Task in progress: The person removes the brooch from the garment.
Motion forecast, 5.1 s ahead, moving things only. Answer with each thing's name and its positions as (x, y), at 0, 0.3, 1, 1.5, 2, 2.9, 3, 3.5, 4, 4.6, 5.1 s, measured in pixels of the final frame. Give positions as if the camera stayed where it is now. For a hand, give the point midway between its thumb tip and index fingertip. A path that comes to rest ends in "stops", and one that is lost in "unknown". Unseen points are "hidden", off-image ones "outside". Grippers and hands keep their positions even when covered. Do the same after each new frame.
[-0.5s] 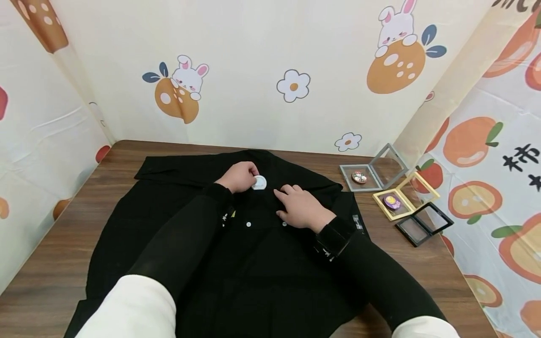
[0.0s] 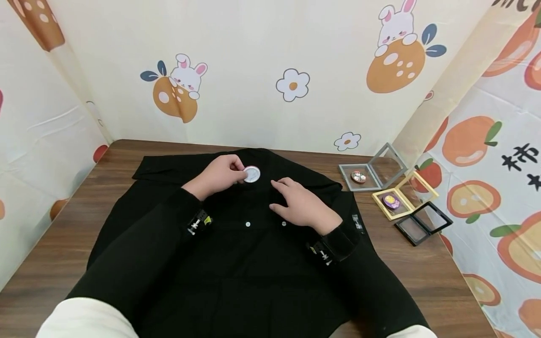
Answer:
round red brooch with white back: (251, 174) (258, 178) (268, 183) (266, 186) (270, 189) (270, 189) (270, 189) (269, 188) (267, 188) (265, 190) (269, 193)
left hand: (245, 174) (250, 178) (258, 185) (257, 190) (261, 194) (261, 195) (260, 195) (259, 193) (258, 192) (258, 190) (261, 194)

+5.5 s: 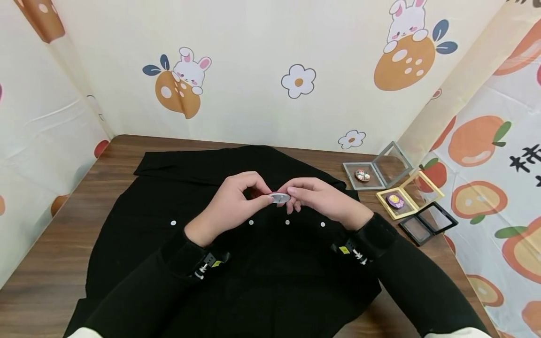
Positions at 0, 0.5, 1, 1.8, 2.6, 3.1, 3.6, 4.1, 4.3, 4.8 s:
round red brooch with white back: (279, 198) (284, 205) (284, 204) (286, 202) (352, 195) (408, 202) (419, 224) (416, 225) (416, 225) hidden
left hand: (272, 200) (275, 207) (277, 208) (258, 197) (230, 205) stops
right hand: (282, 194) (283, 204) (281, 204) (284, 201) (350, 198) (406, 205) (421, 226) stops

